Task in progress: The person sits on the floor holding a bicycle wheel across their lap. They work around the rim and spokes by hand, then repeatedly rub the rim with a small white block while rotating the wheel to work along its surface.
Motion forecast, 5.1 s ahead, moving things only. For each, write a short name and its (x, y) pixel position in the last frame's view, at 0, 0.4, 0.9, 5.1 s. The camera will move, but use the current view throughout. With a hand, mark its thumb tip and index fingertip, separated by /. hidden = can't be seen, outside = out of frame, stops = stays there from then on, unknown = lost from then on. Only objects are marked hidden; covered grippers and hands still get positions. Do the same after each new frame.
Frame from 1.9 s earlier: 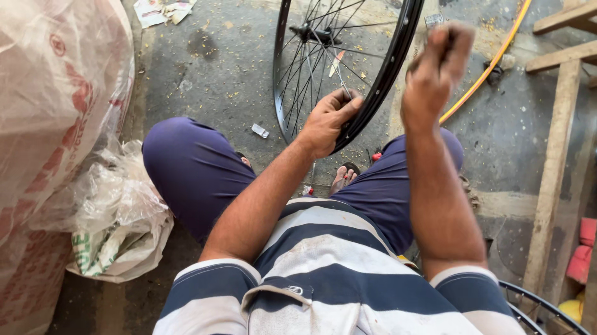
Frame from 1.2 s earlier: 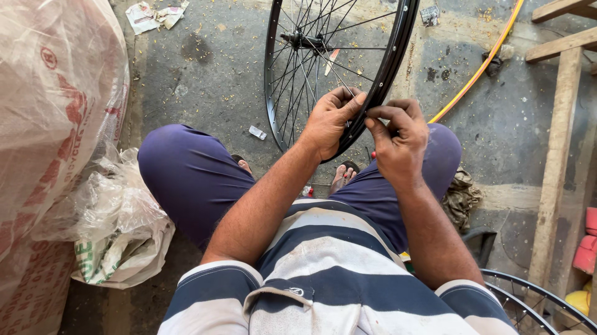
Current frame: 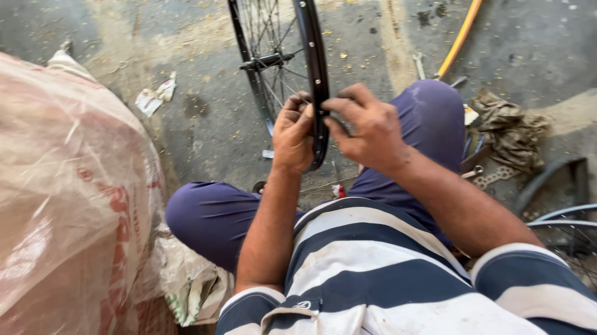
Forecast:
black spoked bicycle wheel: (277, 61) (274, 63) (270, 65) (250, 163)
left hand: (308, 106)/(307, 96) (303, 99)/(305, 91) (284, 106)/(286, 96) unknown
right hand: (330, 120)/(329, 103) (329, 136)/(331, 120) (328, 135)/(333, 116) (201, 105)/(228, 95)

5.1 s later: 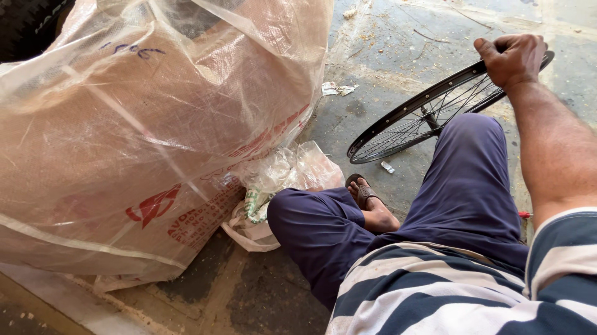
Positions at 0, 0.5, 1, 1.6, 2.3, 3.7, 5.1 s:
black spoked bicycle wheel: (438, 110) (439, 105) (431, 118) (449, 121) (452, 93) (443, 91) (447, 108)
small round silver-white spoke key: hidden hidden hidden (350, 122) (429, 68) hidden hidden
right hand: (473, 37)/(481, 49) (462, 32)/(476, 55) (451, 56)/(470, 71) (443, 77)/(448, 72) (436, 80)/(439, 69) (464, 83)/(459, 90) (447, 96)/(436, 113)

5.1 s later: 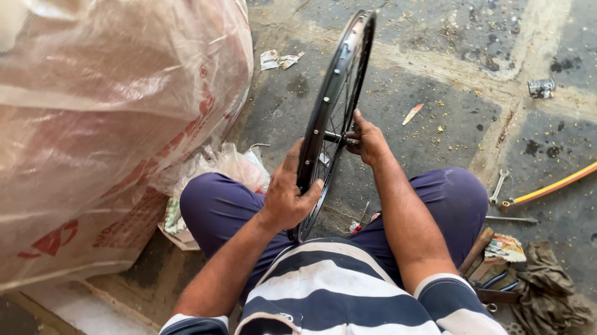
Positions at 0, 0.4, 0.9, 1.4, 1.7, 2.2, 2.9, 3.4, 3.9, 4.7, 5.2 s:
black spoked bicycle wheel: (334, 132) (336, 139) (331, 150) (312, 154) (309, 146) (310, 147) (312, 152) stops
small round silver-white spoke key: hidden (362, 126) (362, 131) (340, 129) (273, 162) (269, 157) (251, 167) (252, 167) (254, 169) (253, 165) (257, 167)
left hand: (318, 183)/(303, 138) (289, 163)/(293, 144) (268, 162)/(270, 151) (254, 121)/(255, 113) (250, 115)/(254, 116) (248, 111)/(253, 116) (251, 119)/(255, 121) (250, 119)/(253, 122) (251, 118)/(255, 120) stops
right hand: (355, 102)/(350, 118) (342, 112)/(350, 119) (334, 128)/(358, 128) (325, 127)/(334, 128) (270, 174)/(273, 161) (265, 169)/(269, 156) (258, 169)/(254, 166) (254, 177)/(256, 164) (257, 178)/(259, 160) (252, 178)/(254, 164) (258, 177)/(260, 156)

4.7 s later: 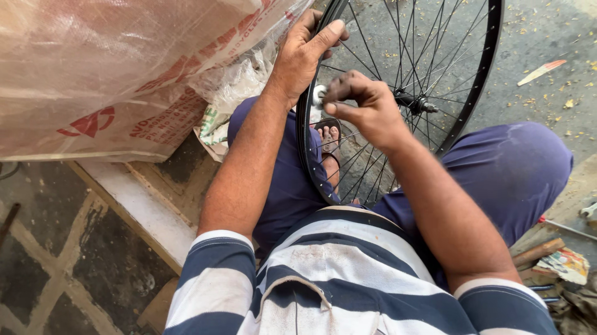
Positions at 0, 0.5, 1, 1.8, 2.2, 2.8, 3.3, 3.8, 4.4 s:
black spoked bicycle wheel: (405, 97) (403, 98) (407, 98) (407, 97) (414, 103) (411, 98) (411, 95) (416, 99) (420, 102)
small round silver-white spoke key: (319, 95) (322, 98) (322, 95) (318, 115) (329, 116) (328, 118) (322, 117) (350, 78) (336, 85)
left hand: (338, 25)/(338, 29) (339, 25)/(340, 30) (340, 26)/(342, 30) outside (344, 47)/(348, 4) (313, 12)/outside (325, 27)/(342, 5) (317, 61)/(321, 56) (320, 76)/(325, 65)
right hand: (314, 112)/(321, 94) (319, 111)/(329, 83) (320, 107)/(326, 94) (322, 122)/(324, 107) (334, 126)/(335, 112) (318, 131)/(322, 107) (328, 125)/(325, 110) (348, 91)/(354, 76) (333, 98)/(341, 78)

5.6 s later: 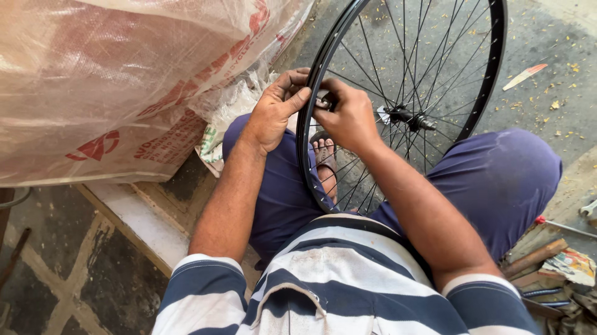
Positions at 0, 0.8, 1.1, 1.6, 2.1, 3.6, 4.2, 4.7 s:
small round silver-white spoke key: (322, 103) (321, 98) (322, 100) (320, 99) (325, 98) (329, 100) (328, 93) (328, 101)
right hand: (321, 109)/(327, 89) (326, 107)/(328, 98) (316, 99)/(322, 87) (318, 109)/(326, 100) (323, 100)/(336, 89) (333, 102)/(343, 91) (324, 107)/(325, 92) (325, 100)/(328, 89)

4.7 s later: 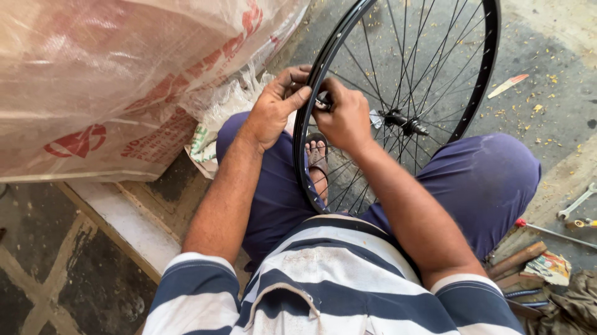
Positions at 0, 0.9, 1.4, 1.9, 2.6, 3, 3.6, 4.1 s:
black spoked bicycle wheel: (399, 114) (402, 117) (400, 120) (400, 113) (401, 111) (403, 113) (400, 112) (438, 103)
small round silver-white spoke key: (322, 102) (315, 115) (318, 118) (318, 115) (319, 112) (320, 117) (324, 111) (403, 122)
left hand: (308, 90)/(313, 78) (302, 108)/(303, 104) (305, 106)/(308, 98) (304, 102)/(307, 95) (306, 103)/(309, 100) (308, 103)/(310, 100) (309, 99)/(313, 96) (388, 124)/(394, 81)
right hand: (318, 101)/(322, 90) (317, 123)/(319, 111) (317, 125)/(320, 110) (319, 123)/(320, 106) (320, 125)/(320, 104) (316, 122)/(317, 108) (321, 121)/(330, 101) (395, 134)/(406, 120)

